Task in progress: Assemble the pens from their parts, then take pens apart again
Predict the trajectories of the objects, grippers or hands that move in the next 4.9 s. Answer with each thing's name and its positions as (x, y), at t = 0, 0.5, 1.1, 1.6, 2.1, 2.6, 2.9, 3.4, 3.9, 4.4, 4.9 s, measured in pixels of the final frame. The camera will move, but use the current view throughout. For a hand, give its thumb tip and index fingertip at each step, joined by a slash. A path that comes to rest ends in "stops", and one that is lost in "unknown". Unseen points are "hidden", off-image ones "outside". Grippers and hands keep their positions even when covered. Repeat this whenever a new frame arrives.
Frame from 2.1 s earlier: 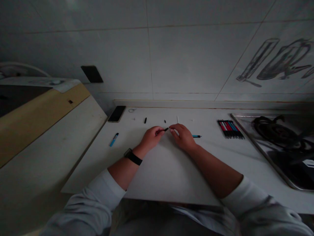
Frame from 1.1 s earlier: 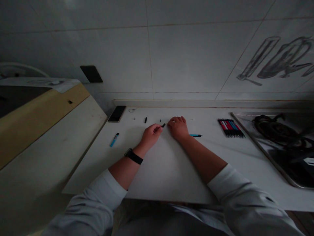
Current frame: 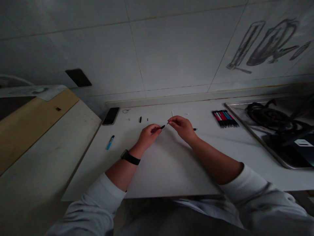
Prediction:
white pen refill: (172, 115) (172, 115) (172, 115) (172, 115) (172, 115) (172, 115) (168, 124) (167, 126) (168, 129) (168, 130) (172, 130)
right hand: (169, 122)/(169, 122) (166, 126)/(165, 126) (183, 119)/(179, 117) (178, 125)/(174, 124) (172, 131)/(171, 131) (173, 129)/(172, 129) (172, 124)/(170, 126) (171, 126)/(168, 127) (169, 129)/(168, 130) (165, 134)/(164, 130) (181, 115)/(176, 116)

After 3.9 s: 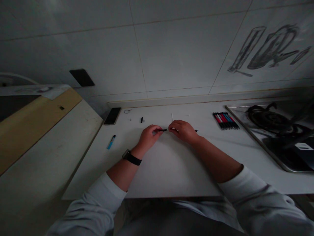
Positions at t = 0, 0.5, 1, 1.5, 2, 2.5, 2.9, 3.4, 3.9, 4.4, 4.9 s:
blue pen barrel: (196, 130) (196, 130) (196, 130) (188, 131) (178, 124) (178, 125) (176, 130) stops
left hand: (162, 132)/(162, 131) (165, 135)/(166, 134) (164, 134)/(166, 133) (162, 132)/(163, 131) (160, 131)/(161, 129) (160, 131)/(161, 129) (163, 132)/(164, 132) (163, 130)/(162, 138) (163, 132)/(162, 130) (162, 130)/(162, 131) (161, 129)/(161, 133)
right hand: (170, 130)/(169, 131) (165, 134)/(164, 131) (182, 117)/(177, 117) (186, 132)/(185, 132) (176, 126)/(174, 125) (176, 126)/(175, 125) (174, 131)/(171, 130) stops

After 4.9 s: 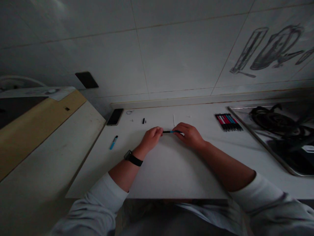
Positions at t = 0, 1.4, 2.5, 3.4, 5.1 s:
blue pen barrel: (177, 132) (177, 132) (177, 128) (192, 120) (218, 119)
black pen grip section: (166, 132) (167, 132) (171, 136) (186, 127) (223, 128)
left hand: (163, 130)/(163, 134) (164, 132)/(164, 134) (170, 140)/(169, 140) (165, 132)/(169, 136) (166, 134)/(169, 137)
right hand: (175, 133)/(172, 132) (175, 133)/(171, 133) (181, 124)/(182, 121) (196, 113)/(199, 112) (218, 114)/(217, 112)

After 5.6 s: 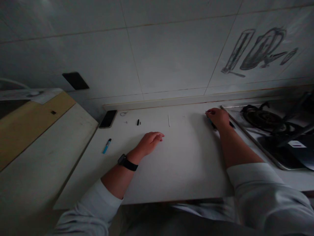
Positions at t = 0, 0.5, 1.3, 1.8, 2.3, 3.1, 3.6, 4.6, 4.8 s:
blue pen barrel: (107, 146) (107, 146) (107, 146) (107, 146) (107, 146) (106, 146) (117, 136) (157, 134) (162, 133)
left hand: (161, 135)/(164, 138) (161, 136)/(164, 138) (161, 135)/(164, 138) (162, 135)/(165, 139) (162, 136)/(164, 138) (112, 140)/(106, 136) (120, 137)/(119, 138) (160, 133)/(160, 135) (164, 132)/(161, 136)
right hand: (207, 112)/(208, 112) (211, 113)/(211, 113) (211, 121)/(210, 115) (212, 121)/(208, 117) (206, 115)/(204, 113) (188, 121)/(186, 116) (187, 119)/(186, 114) (184, 118)/(184, 117) (174, 123)/(174, 121)

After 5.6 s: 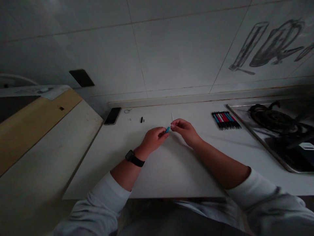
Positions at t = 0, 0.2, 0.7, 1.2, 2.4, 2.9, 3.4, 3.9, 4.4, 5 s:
blue pen barrel: (166, 132) (167, 131) (168, 131) (186, 121) (191, 128) stops
black pen grip section: (141, 120) (141, 120) (141, 120) (141, 120) (141, 120) (140, 122) (138, 120) (162, 125) (165, 124) (165, 127)
silver pen tip: (130, 119) (130, 119) (130, 119) (130, 119) (130, 120) (132, 119) (135, 118) (139, 116) (160, 124) (161, 127)
left hand: (168, 134)/(166, 137) (169, 135)/(167, 137) (170, 135)/(168, 135) (160, 125)/(162, 124) (131, 120)/(132, 120) (131, 118)/(131, 119) (128, 117)/(129, 117) (139, 115)/(140, 114) (160, 127)/(160, 125) (160, 128)/(161, 127)
right hand: (171, 127)/(172, 126) (171, 128)/(172, 127) (169, 131)/(168, 128) (184, 123)/(181, 121) (149, 123)/(146, 121) (142, 122)/(139, 121) (140, 120)/(137, 120) (164, 128)/(161, 126) (168, 128)/(167, 126) (168, 129)/(167, 127)

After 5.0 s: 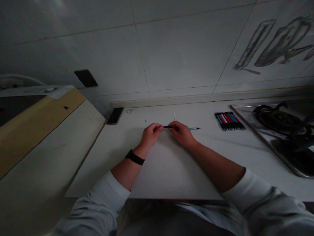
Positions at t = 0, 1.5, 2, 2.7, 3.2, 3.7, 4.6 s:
black pen grip section: (167, 127) (167, 127) (166, 128) (137, 113) (131, 112) (151, 118) (165, 127)
small black pen insert: (146, 121) (146, 121) (146, 121) (146, 121) (145, 120) (159, 127) (170, 127)
left hand: (162, 128)/(163, 128) (162, 129)/(163, 129) (162, 129)/(163, 130) (136, 115)/(142, 117) (131, 115)/(137, 116) (150, 120)/(150, 119) (163, 130)/(165, 127)
right hand: (170, 129)/(168, 128) (170, 130)/(169, 128) (170, 129)/(170, 130) (161, 127)/(159, 125) (148, 121)/(146, 121) (161, 127)/(160, 128) (171, 127)/(170, 127)

